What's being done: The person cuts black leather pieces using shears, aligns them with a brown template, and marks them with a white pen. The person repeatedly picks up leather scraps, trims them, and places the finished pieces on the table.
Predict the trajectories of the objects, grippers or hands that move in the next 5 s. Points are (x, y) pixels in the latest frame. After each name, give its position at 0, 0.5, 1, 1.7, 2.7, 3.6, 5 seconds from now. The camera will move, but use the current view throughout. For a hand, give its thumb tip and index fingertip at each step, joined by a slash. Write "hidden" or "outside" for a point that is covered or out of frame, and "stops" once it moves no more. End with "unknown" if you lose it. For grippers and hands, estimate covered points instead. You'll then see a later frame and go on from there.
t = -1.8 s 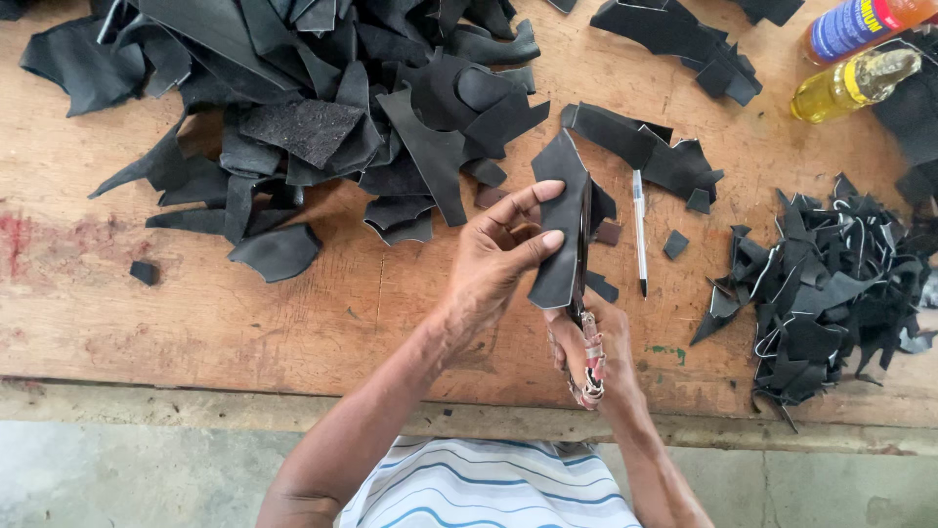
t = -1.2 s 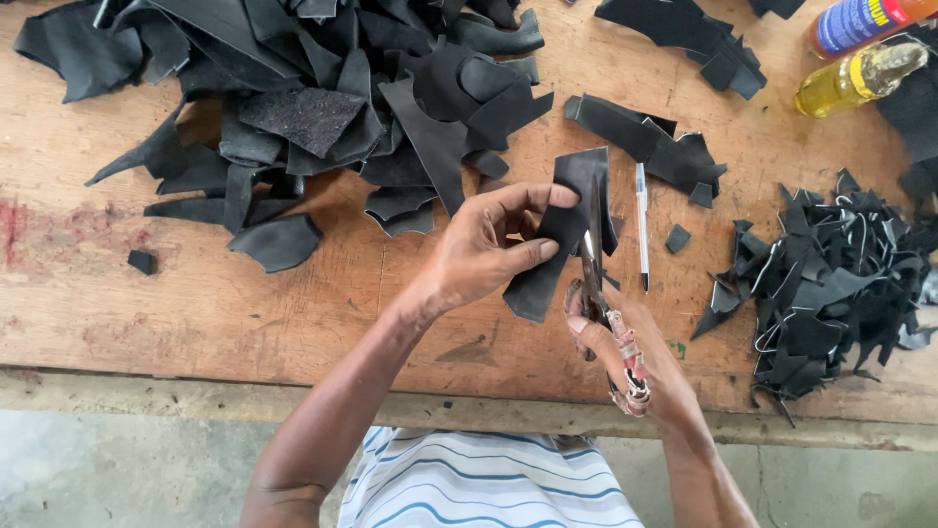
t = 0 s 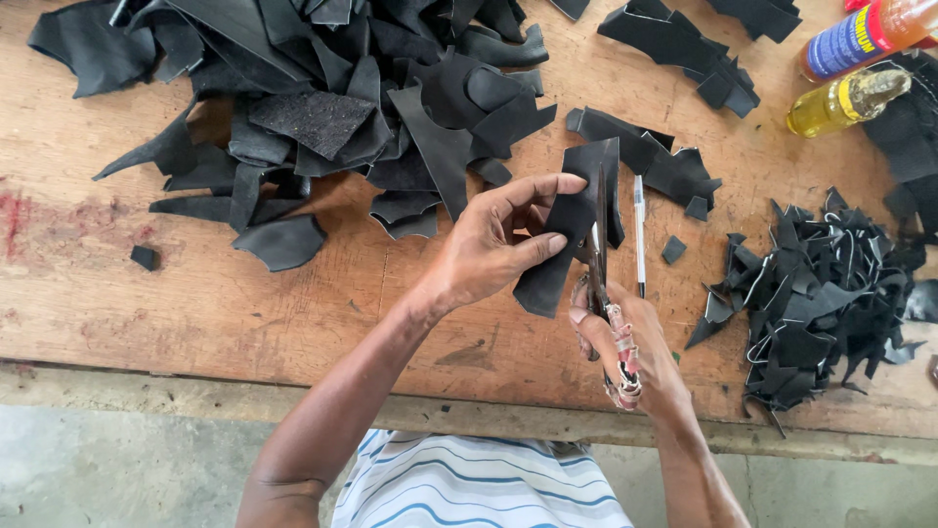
shears with wrapped handles: (599, 279) (604, 280) (601, 280) (598, 283) (601, 288) (598, 291) (557, 292)
trimmed black leather strip: (567, 227) (573, 226) (577, 225) (582, 227) (583, 229) (580, 234) (531, 236)
thin black leather offcut: (614, 205) (622, 204) (620, 203) (618, 214) (618, 211) (614, 207) (570, 236)
left hand: (560, 245)/(580, 182) (570, 248)/(585, 183) (573, 248)/(586, 182) (575, 234)/(588, 196) (577, 236)/(584, 192) (573, 233)/(582, 190) (527, 235)/(532, 180)
right hand: (574, 313)/(577, 317) (577, 312)/(581, 313) (576, 308)/(577, 312) (566, 307)/(568, 308) (570, 310)/(567, 313) (562, 305)/(562, 309) (527, 287)/(522, 290)

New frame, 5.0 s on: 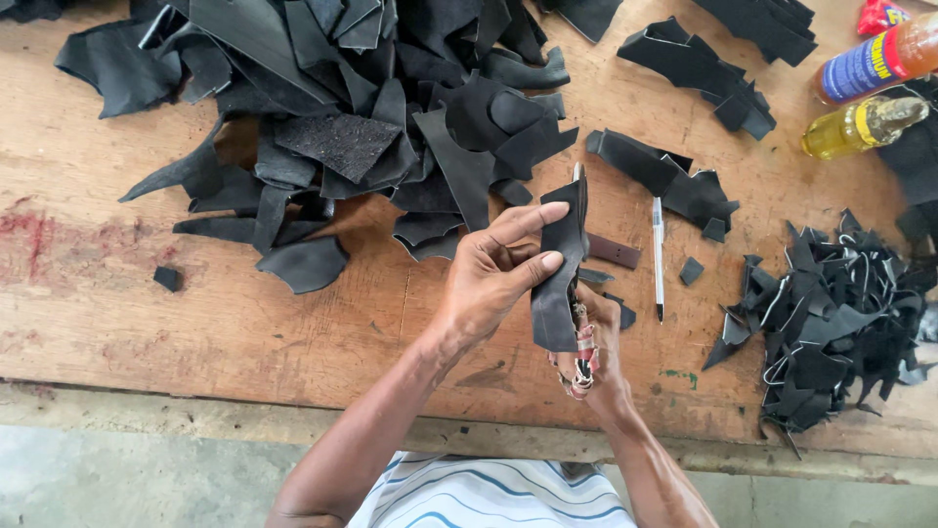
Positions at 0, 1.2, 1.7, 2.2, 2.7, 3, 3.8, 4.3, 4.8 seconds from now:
shears with wrapped handles: (580, 315) (458, 269) (458, 269) (458, 269) (458, 269) (466, 270) (472, 276) stops
trimmed black leather strip: (561, 264) (610, 329) (600, 332) (584, 326) (573, 324) (578, 323) (587, 318) stops
small black leather end piece: hidden (644, 328) (665, 352) (665, 355) (666, 350) (668, 352) (645, 347) (645, 358) (645, 358)
small square black leather piece: (715, 229) (715, 229) (715, 229) (715, 229) (715, 229) (715, 229) (715, 229) (715, 229) (718, 265)
left hand: (557, 263)/(562, 208) (603, 338)/(639, 326) (614, 369)/(641, 342) (606, 396)/(642, 347) (635, 396)/(654, 348) (634, 395)/(654, 350) (638, 348)/(660, 310) (640, 344)/(677, 307) (649, 347)/(673, 309)
right hand: (552, 312)/(546, 314) (649, 346)/(658, 316) (671, 367)/(680, 334) (667, 368)/(673, 338) (674, 366)/(672, 335) (517, 363)/(502, 324) (663, 349)/(671, 325) (715, 303)/(730, 286) (742, 260)/(758, 252)

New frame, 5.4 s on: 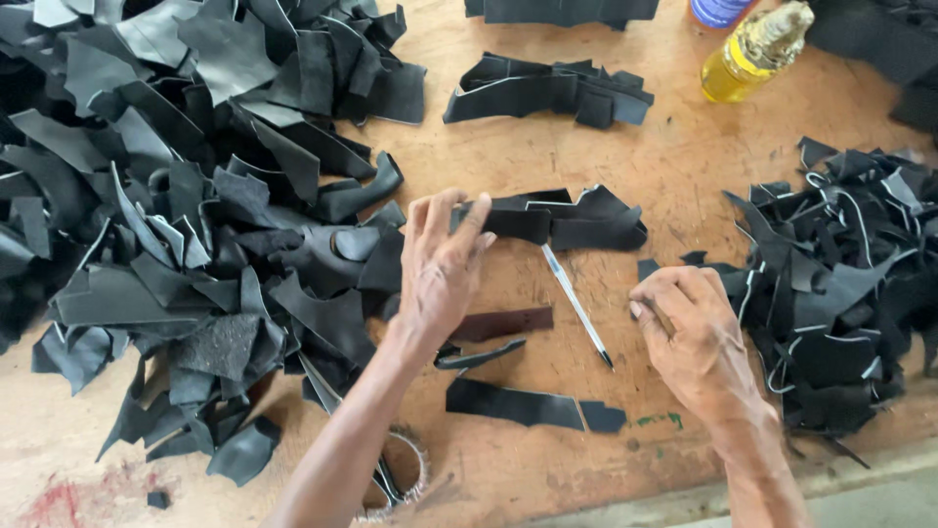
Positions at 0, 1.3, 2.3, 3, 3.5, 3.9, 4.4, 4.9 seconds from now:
trimmed black leather strip: (516, 405) (516, 405) (516, 405) (519, 403) (517, 274) (536, 215) (505, 232) (505, 232)
thin black leather offcut: (472, 356) (472, 356) (472, 356) (472, 356) (472, 356) (472, 356) (472, 356) (532, 408)
small black leather end piece: (602, 417) (602, 417) (602, 417) (600, 416) (628, 292) (610, 232) (588, 238) (588, 238)
left hand: (485, 244)/(487, 204) (488, 228)/(479, 176) (488, 219)/(485, 196) (545, 423)/(546, 394) (532, 291)/(531, 281) (547, 235)/(543, 199) (469, 302)/(466, 279) (529, 411)/(529, 400)
right hand: (639, 312)/(640, 299) (555, 234)/(546, 193) (578, 242)/(594, 212) (597, 418)/(603, 400) (643, 292)/(643, 280) (596, 237)/(606, 222) (747, 271)/(746, 273) (547, 415)/(537, 377)

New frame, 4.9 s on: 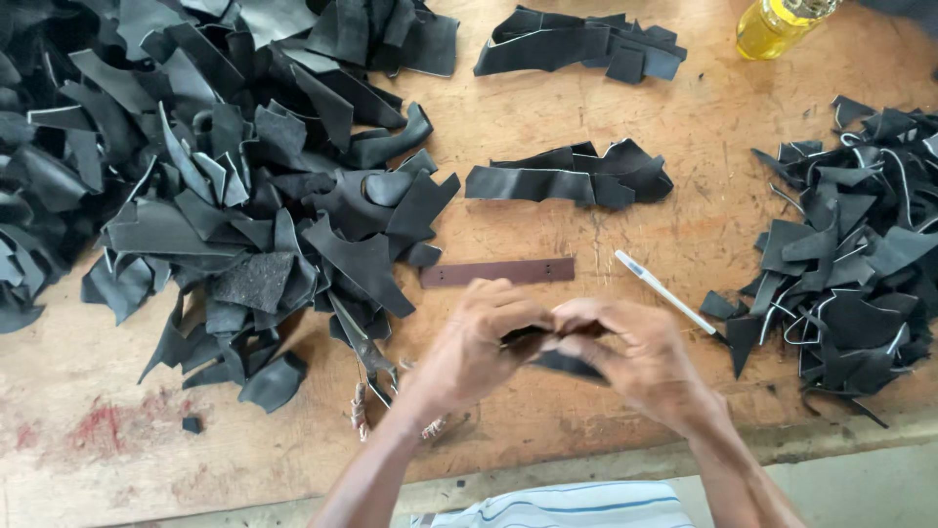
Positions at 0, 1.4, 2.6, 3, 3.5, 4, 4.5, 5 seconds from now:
black leather scrap with rough speckled back: (252, 282) (252, 282) (223, 314) (379, 338) (392, 339) (409, 365) (391, 388) (343, 341)
left hand: (548, 342)/(549, 331) (486, 357)/(485, 330) (213, 326)/(181, 310) (335, 365)/(298, 346) (345, 361)/(344, 319) (378, 381)/(396, 379) (362, 388)/(373, 366) (157, 270)/(117, 277)
right hand: (566, 346)/(557, 311) (618, 312)/(620, 296) (537, 387)/(545, 347) (352, 350)/(363, 293) (398, 336)/(387, 313) (420, 359)/(412, 342) (407, 358)/(404, 343) (368, 323)/(369, 313)

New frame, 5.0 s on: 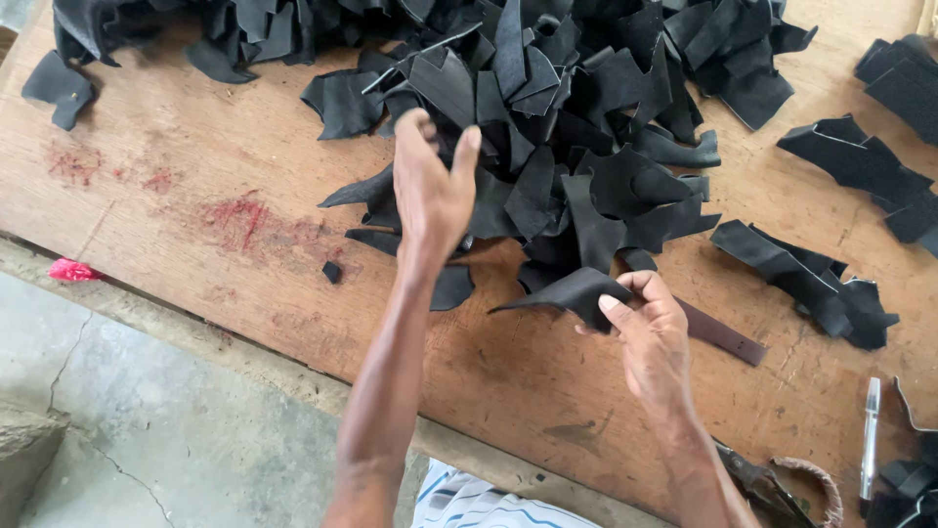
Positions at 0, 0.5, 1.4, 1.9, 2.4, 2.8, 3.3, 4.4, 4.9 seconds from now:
shears with wrapped handles: (765, 487) (765, 487) (765, 487) (765, 487) (765, 487) (790, 498) stops
black leather scrap with rough speckled back: (575, 296) (534, 286) (534, 286) (534, 286) (534, 286) (534, 286) (534, 286) (372, 227) (372, 249)
long tapered black leather scrap: (447, 91) (453, 82) (623, 261) (606, 291) (624, 348) (623, 350) (617, 403) (581, 357) (513, 287)
silvery leather scrap: hidden hidden (564, 241) (462, 157) stops
left hand: (475, 130)/(424, 110) (467, 117)/(428, 107) (550, 247)/(555, 228) (447, 185)/(462, 148) (595, 338)/(590, 306) (592, 365)/(587, 313) (601, 375)/(616, 348) (370, 211)/(357, 197) (492, 210)/(476, 175)
right hand: (608, 296)/(610, 287) (581, 286)/(583, 244) (635, 272)/(622, 248) (654, 323)/(642, 306) (675, 369)/(693, 333) (711, 444)/(717, 420) (694, 433)/(712, 395) (565, 363)/(584, 345) (567, 271)/(599, 226)

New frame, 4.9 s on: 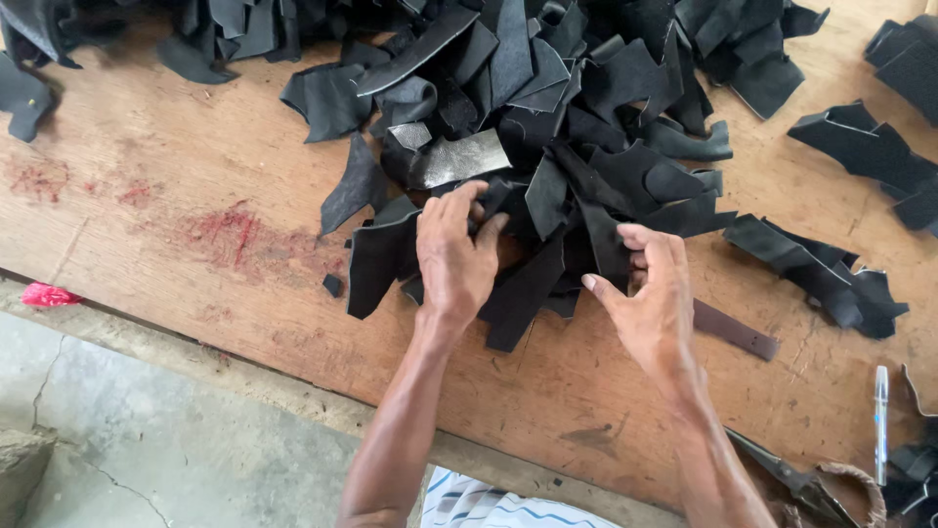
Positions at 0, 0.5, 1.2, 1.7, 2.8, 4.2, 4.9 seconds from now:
flared black leather scrap: (498, 202) (491, 190) (563, 257) (643, 307) (638, 362) (651, 407) (595, 374)
left hand: (504, 217)/(487, 181) (469, 199)/(457, 175) (582, 285)/(562, 215) (585, 323)/(598, 306) (577, 365)/(591, 352) (630, 402)/(632, 336) (625, 429)/(637, 399)
right hand: (583, 278)/(615, 229) (539, 210)/(550, 178) (573, 291)/(575, 256) (674, 317)/(678, 306) (690, 397)/(692, 369) (661, 429)/(683, 369) (661, 383)/(660, 379)

